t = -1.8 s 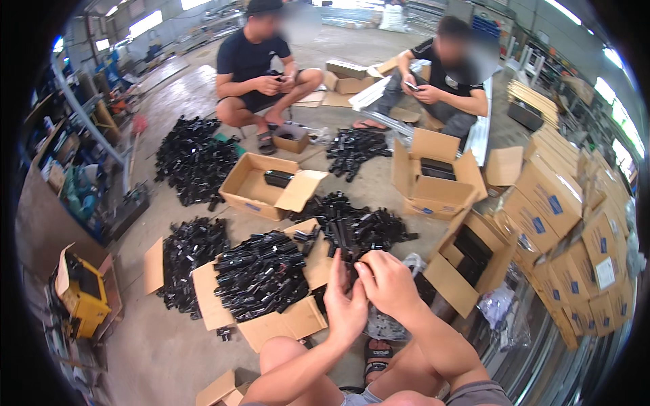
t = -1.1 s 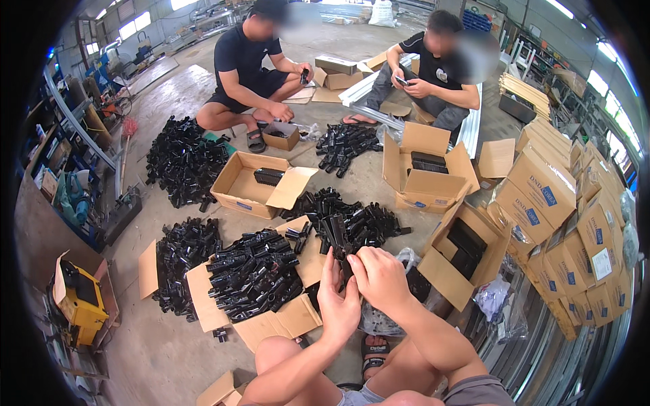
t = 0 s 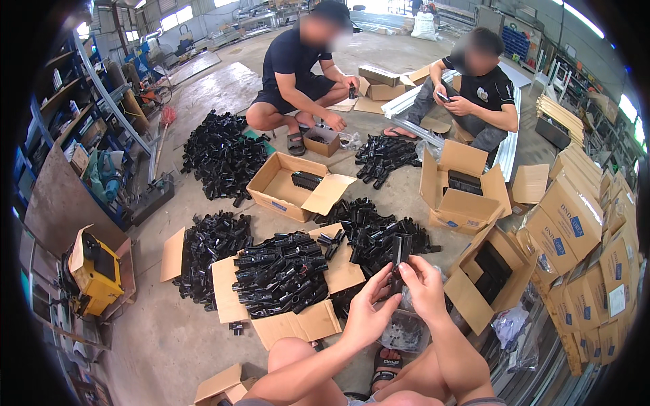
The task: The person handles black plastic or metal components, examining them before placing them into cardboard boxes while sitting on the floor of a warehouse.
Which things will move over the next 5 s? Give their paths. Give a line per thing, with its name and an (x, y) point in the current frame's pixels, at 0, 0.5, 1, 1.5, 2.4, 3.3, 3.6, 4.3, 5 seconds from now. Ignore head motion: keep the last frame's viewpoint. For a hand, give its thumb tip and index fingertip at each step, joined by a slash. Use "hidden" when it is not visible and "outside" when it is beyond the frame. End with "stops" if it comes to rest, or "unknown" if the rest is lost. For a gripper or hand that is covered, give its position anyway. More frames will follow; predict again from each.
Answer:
black metal pipe joint: (398, 264) (396, 266) (392, 266) (398, 272) (398, 257) (357, 284) (359, 283) (416, 278) (446, 279)
left hand: (399, 296)/(386, 263) (398, 295)/(392, 274) (393, 298)/(386, 274) (397, 301)/(386, 273) (472, 291)/(453, 251) (241, 260)/(240, 247) (252, 267)/(255, 256) (235, 235)/(235, 235) (264, 326)/(301, 313)
right hand: (402, 266)/(398, 260) (401, 269)/(397, 266) (397, 269)/(396, 264) (400, 265)/(398, 263) (397, 258)/(393, 259) (344, 283)/(346, 270) (348, 283)/(350, 270) (423, 268)/(416, 260) (464, 320)/(452, 326)

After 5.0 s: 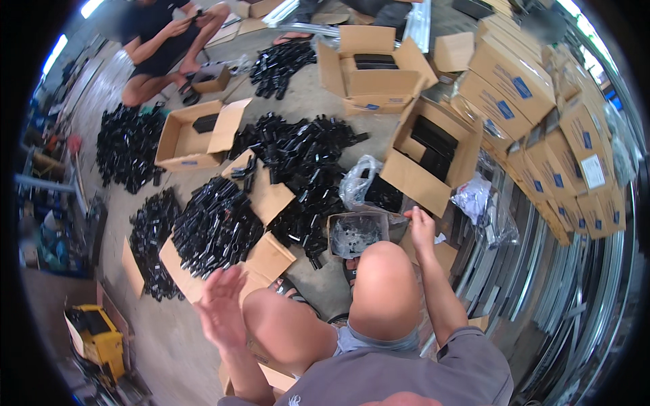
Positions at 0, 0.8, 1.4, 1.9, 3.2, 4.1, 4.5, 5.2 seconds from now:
black metal pipe joint: (378, 167) (401, 161) (406, 163) (407, 164) hidden hidden hidden hidden
black metal pipe joint: hidden hidden hidden hidden (258, 181) (263, 193) (263, 195) (261, 180)
left hand: (196, 303)/(224, 270) (248, 235)/(247, 227) (248, 242)/(239, 227) (257, 244)/(247, 226) (259, 182)/(277, 167) (265, 198)/(263, 185) (270, 200)/(263, 190) (280, 198)/(281, 184)
right hand: (416, 206)/(406, 215) (410, 159)/(412, 155) (413, 161)/(407, 158) (410, 159)/(406, 157) (270, 200)/(274, 173) (281, 204)/(277, 187) (280, 210)/(275, 191) (286, 208)/(286, 194)

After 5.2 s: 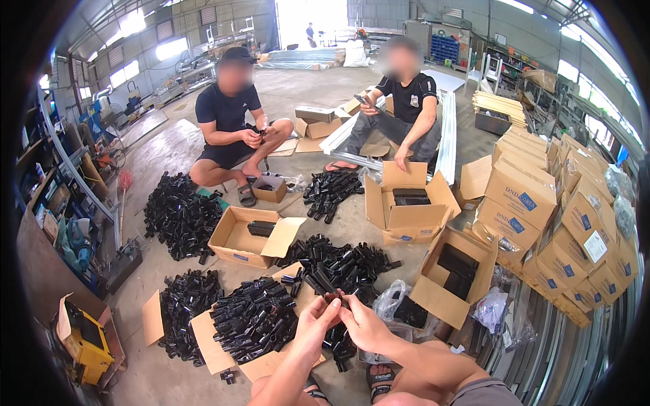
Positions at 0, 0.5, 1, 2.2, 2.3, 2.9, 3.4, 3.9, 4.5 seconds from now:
black metal pipe joint: (323, 285) (313, 292) (343, 301) (350, 296) (350, 300) (335, 325) (341, 324) stops
left hand: (337, 301)/(337, 291) (324, 299)/(326, 291) (354, 318)/(348, 306) (359, 334)/(357, 323) (357, 336)/(355, 324) (325, 339)/(321, 325) (329, 340)/(326, 325) (331, 337)/(329, 322) (338, 336)/(335, 327)
right hand: (340, 309)/(339, 300) (331, 319)/(337, 304) (346, 301)/(343, 297) (348, 298)/(348, 275) (349, 301)/(346, 279) (405, 312)/(409, 309) (407, 306)/(410, 303) (390, 308)/(389, 299) (364, 318)/(359, 315)

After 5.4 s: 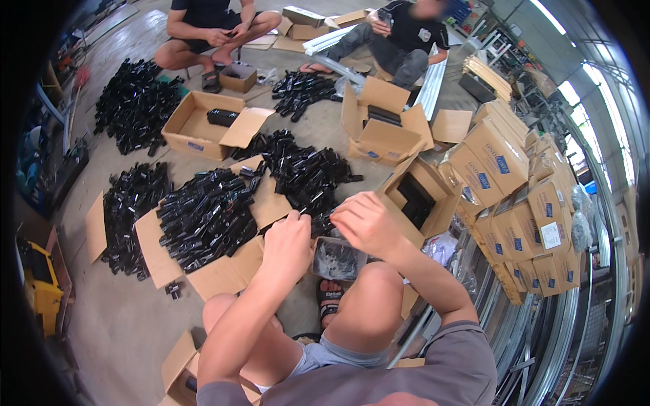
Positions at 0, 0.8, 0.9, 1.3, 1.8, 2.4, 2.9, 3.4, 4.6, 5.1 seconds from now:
black metal pipe joint: (320, 223) (335, 206) (336, 205) (336, 210) (330, 205) (322, 204) (316, 200) (319, 188) (326, 188) (329, 189)
left hand: (309, 243)/(304, 226) (329, 239)/(332, 192) (334, 237)/(330, 191) (332, 230)/(322, 198) (323, 228)/(317, 198) (320, 223)/(309, 196) (313, 221)/(304, 193) (322, 213)/(304, 181) (334, 223)/(310, 180) (338, 224)/(313, 182)
right hand: (337, 223)/(340, 219) (364, 177)/(351, 171) (360, 178)/(346, 171) (368, 175)/(351, 173) (330, 266)/(332, 264) (322, 266)/(322, 259) (320, 263)/(322, 256) (345, 224)/(348, 220) (346, 184)/(347, 175) (347, 182)/(352, 178)

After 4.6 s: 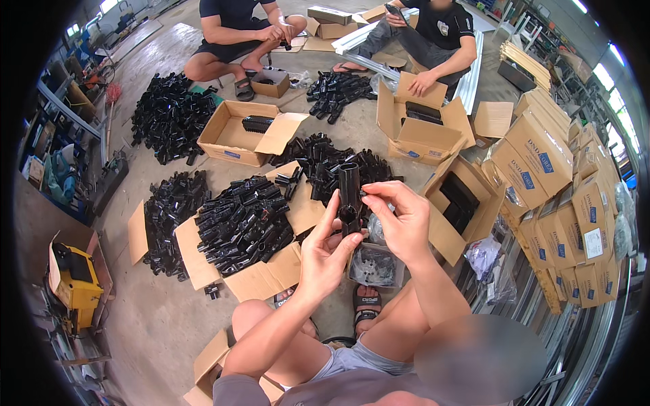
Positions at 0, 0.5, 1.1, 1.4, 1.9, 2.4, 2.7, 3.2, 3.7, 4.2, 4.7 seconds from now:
black metal pipe joint: (349, 201) (352, 202) (358, 205) (362, 205) (362, 207) (336, 213) (333, 215) (352, 217) (359, 219) (343, 226) (355, 213)
left hand: (358, 236)/(333, 192) (361, 238)/(336, 194) (364, 242)/(343, 198) (367, 243)/(347, 198) (368, 245)/(348, 201) (338, 242)/(328, 213) (335, 243)/(327, 224) (344, 240)/(334, 219) (347, 237)/(342, 216) (345, 241)/(335, 222) (346, 235)/(337, 213)
right hand: (368, 197)/(368, 188) (369, 195)/(374, 191) (369, 198)/(377, 196) (369, 197)/(380, 203) (391, 180)/(385, 211) (401, 234)/(403, 237) (391, 235)/(394, 233) (399, 236)/(399, 233) (374, 227)/(377, 220) (364, 221)/(362, 213) (373, 196)/(359, 189)

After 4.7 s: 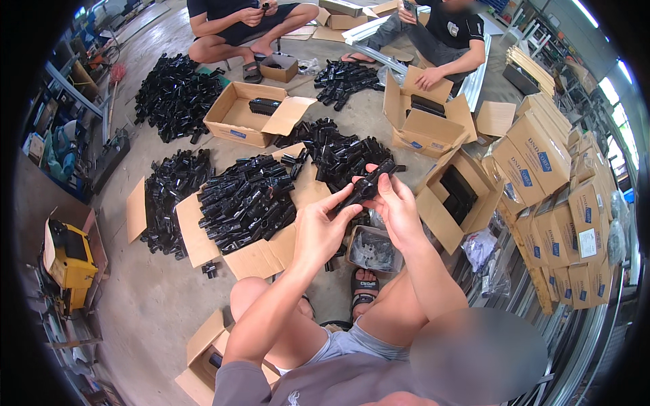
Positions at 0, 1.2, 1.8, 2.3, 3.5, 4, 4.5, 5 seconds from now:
black metal pipe joint: (364, 189) (340, 179) (334, 166) (331, 159) stops
left hand: (354, 210)/(346, 188) (326, 191)/(341, 196) (330, 181)/(342, 178) (331, 182)/(329, 170) (331, 184)/(325, 171) stops
right hand: (383, 172)/(368, 167) (368, 253)/(369, 251) (389, 184)/(387, 183) (349, 173)/(349, 164) (349, 179)/(349, 170) (347, 178)/(350, 175) (344, 181)/(352, 189) (344, 180)/(354, 188)

